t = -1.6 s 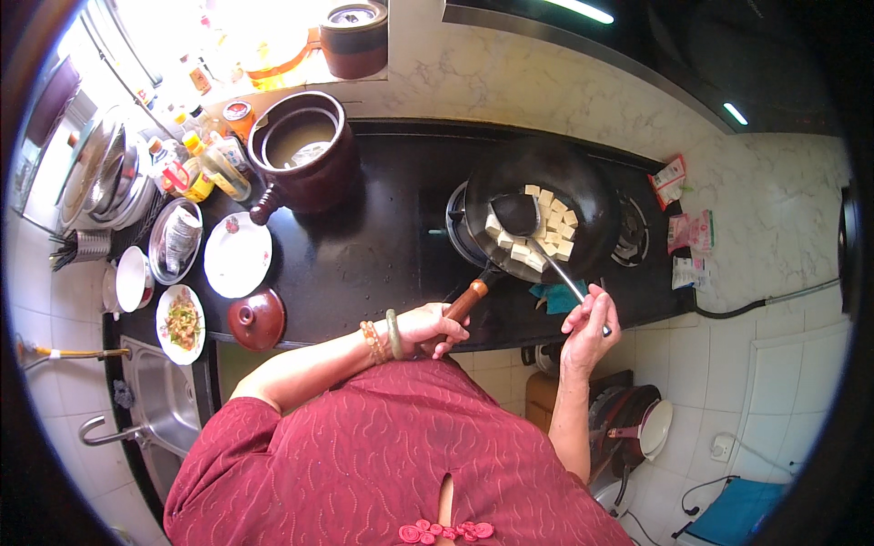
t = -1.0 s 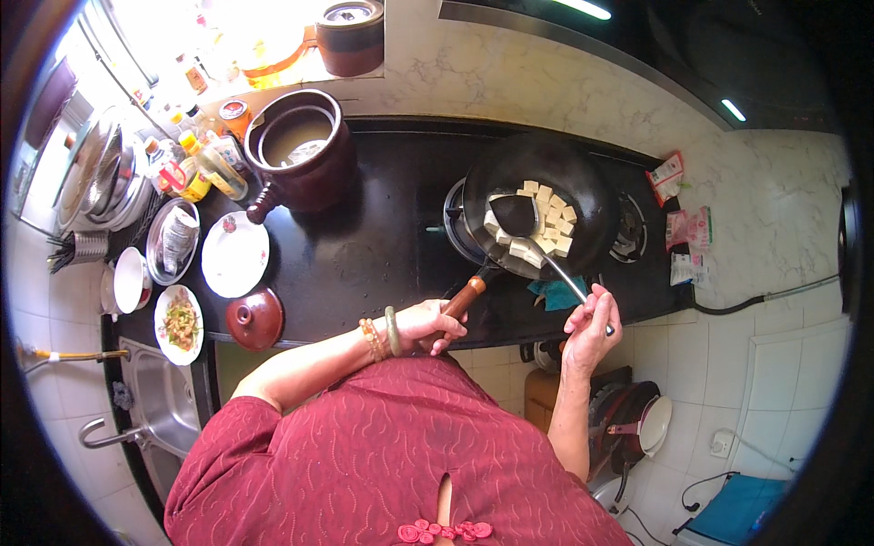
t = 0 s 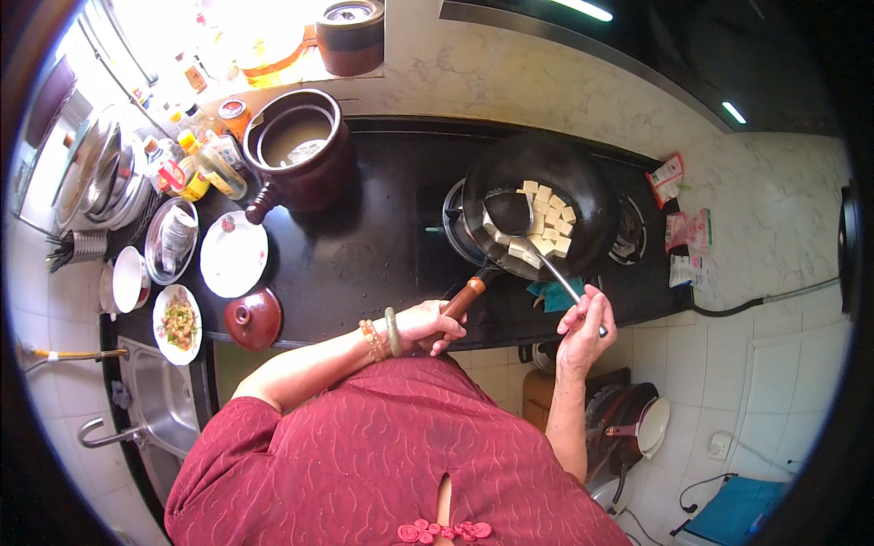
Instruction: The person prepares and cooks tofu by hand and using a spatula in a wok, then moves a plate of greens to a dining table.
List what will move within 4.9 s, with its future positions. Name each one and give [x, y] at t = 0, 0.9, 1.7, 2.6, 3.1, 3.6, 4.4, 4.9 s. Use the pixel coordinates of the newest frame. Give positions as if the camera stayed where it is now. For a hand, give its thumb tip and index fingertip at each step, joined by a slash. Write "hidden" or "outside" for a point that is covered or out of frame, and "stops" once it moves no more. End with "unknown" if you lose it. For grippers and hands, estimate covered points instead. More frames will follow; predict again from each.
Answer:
long metal spatula: [538, 254] [537, 258] [545, 256] [536, 254] [544, 254] [559, 251] [537, 251] [536, 253]

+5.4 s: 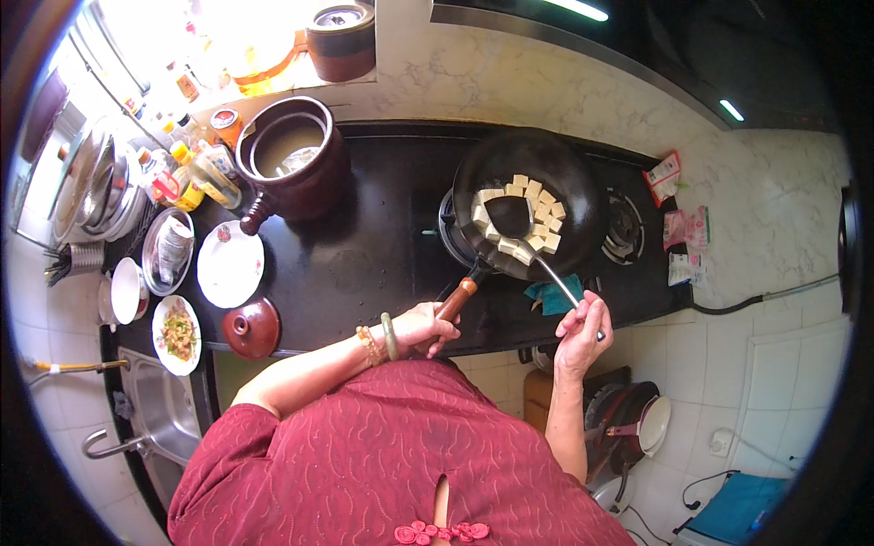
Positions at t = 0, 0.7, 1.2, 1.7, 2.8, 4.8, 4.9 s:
black wok with wooden handle: [527, 203] [527, 204] [525, 200] [516, 190] [508, 177] stops
left hand: [460, 335]/[456, 322] [460, 334]/[455, 322] [456, 331]/[453, 320] [446, 321]/[441, 308] [435, 310]/[430, 297] [428, 302]/[425, 289] [428, 302]/[425, 289]

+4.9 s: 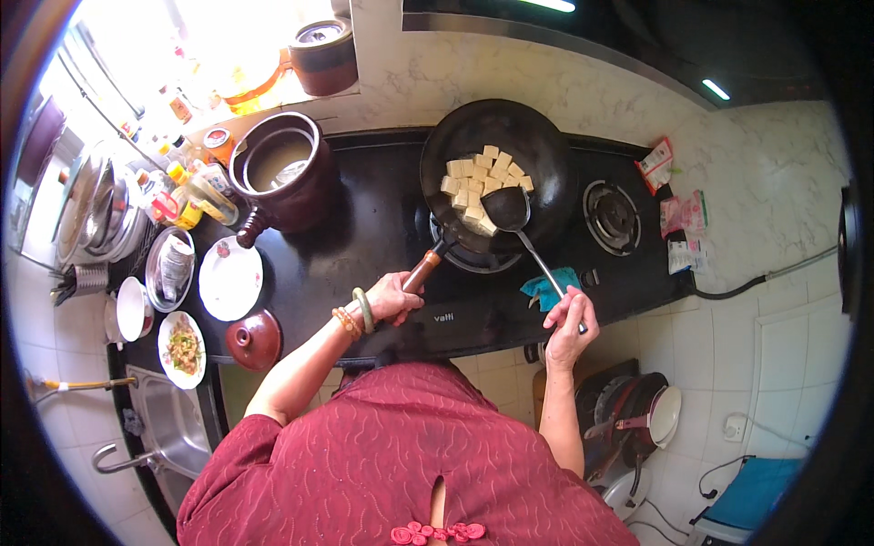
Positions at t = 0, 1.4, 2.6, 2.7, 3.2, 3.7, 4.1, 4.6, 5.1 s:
black wok with wooden handle: [496, 176] [496, 176] [483, 182] [484, 183] [479, 187] [477, 188] [477, 195] [480, 202] [485, 212]
long metal spatula: [533, 248] [529, 250] [526, 250] [527, 251] [545, 232] [551, 232] [556, 234] [560, 238] [560, 240]
left hand: [423, 303]/[420, 292] [426, 303]/[420, 293] [430, 316]/[416, 310] [429, 317]/[416, 312] [423, 317]/[409, 311] [414, 319]/[399, 313] [408, 322]/[396, 315] [405, 324]/[393, 320] [407, 336]/[397, 330]
right hand: [581, 296]/[568, 287] [549, 311]/[559, 294] [594, 295]/[573, 285] [593, 296]/[575, 285] [615, 306]/[590, 282] [619, 306]/[594, 282] [625, 312]/[598, 286] stops

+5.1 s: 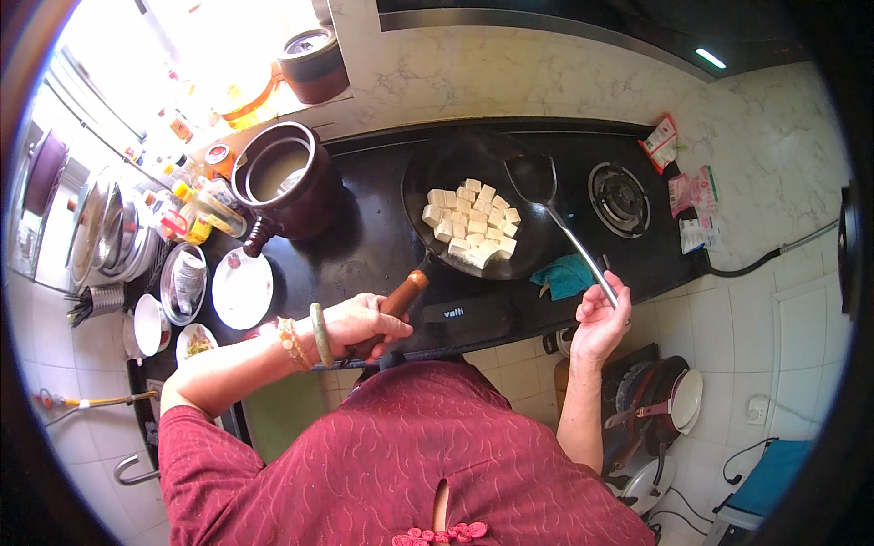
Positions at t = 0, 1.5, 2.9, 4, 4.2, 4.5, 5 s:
black wok with wooden handle: [481, 202] [518, 195] [492, 177] stops
long metal spatula: [561, 225] [574, 222] [578, 220] [571, 222] [570, 220] stops
left hand: [410, 333]/[401, 327] [445, 335]/[441, 326] [452, 322]/[444, 313] [452, 322]/[444, 312] [452, 322]/[446, 312] [452, 321]/[445, 311] [445, 321]/[439, 309]
right hand: [630, 288]/[608, 273] [651, 301]/[627, 282] [613, 272]/[600, 262] [610, 267]/[598, 258] [604, 269]/[593, 259] [611, 272]/[598, 263] [602, 256]/[590, 247]

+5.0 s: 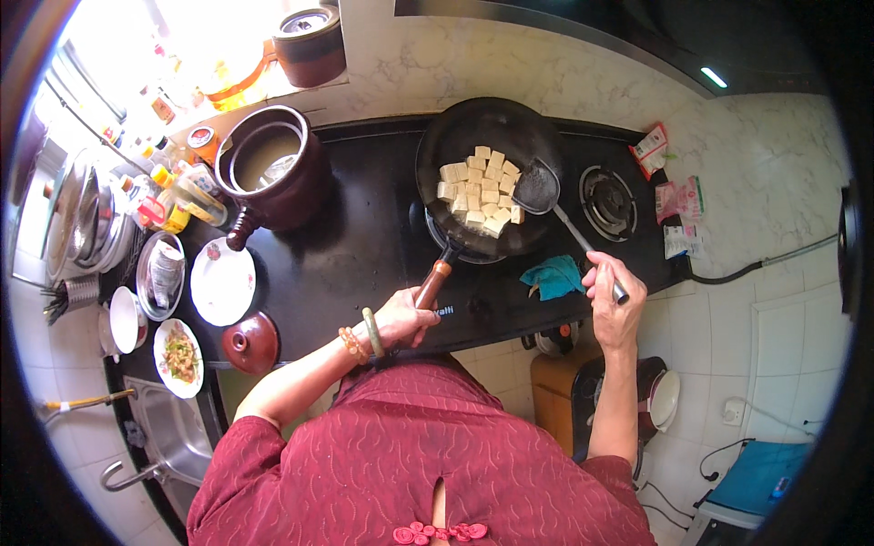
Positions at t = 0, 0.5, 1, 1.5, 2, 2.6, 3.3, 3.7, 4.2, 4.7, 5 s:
long metal spatula: [567, 221] [522, 215] [513, 228] [513, 228] [513, 228] [582, 228] [566, 230] [587, 223] [575, 223] [588, 223] [588, 235]
right hand: [604, 265]/[592, 255] [578, 257]/[562, 246] [558, 271]/[568, 281] [558, 274]/[572, 264] [547, 281]/[569, 256] [625, 278]/[624, 267] [608, 288]/[605, 275] [632, 267]/[630, 256] [619, 262]/[617, 250] [632, 242]/[631, 236] [614, 213]/[621, 225]

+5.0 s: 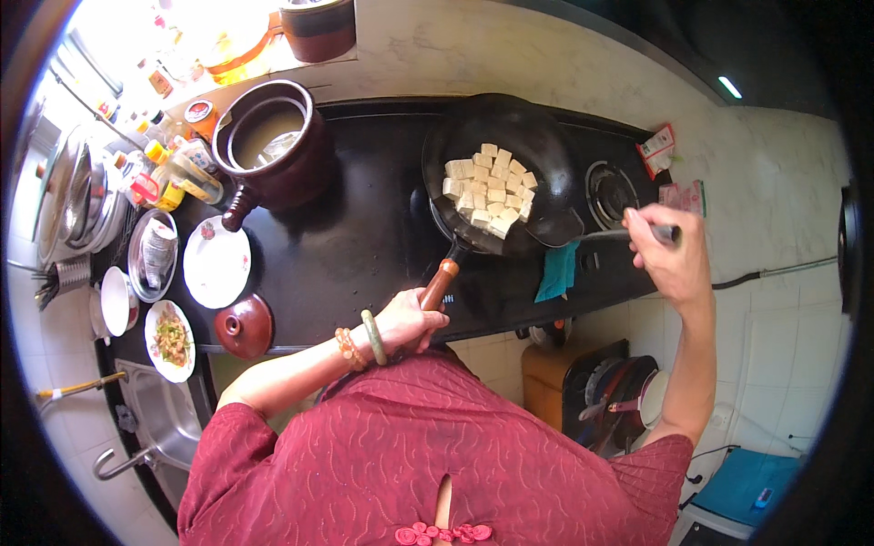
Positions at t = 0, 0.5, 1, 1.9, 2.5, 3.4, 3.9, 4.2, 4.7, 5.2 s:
long metal spatula: [601, 235] [605, 213] [584, 207] [596, 222] [596, 214] [591, 206] [589, 203] [596, 207] [594, 220] [618, 222]
right hand: [631, 216]/[636, 229] [622, 203]/[630, 212] [603, 211]/[610, 218] [612, 222]/[620, 228] [615, 218]/[620, 220] [622, 205]/[624, 210] [618, 195]/[618, 209] [626, 198]/[626, 210] [634, 223]/[627, 225] [663, 179]/[659, 202]

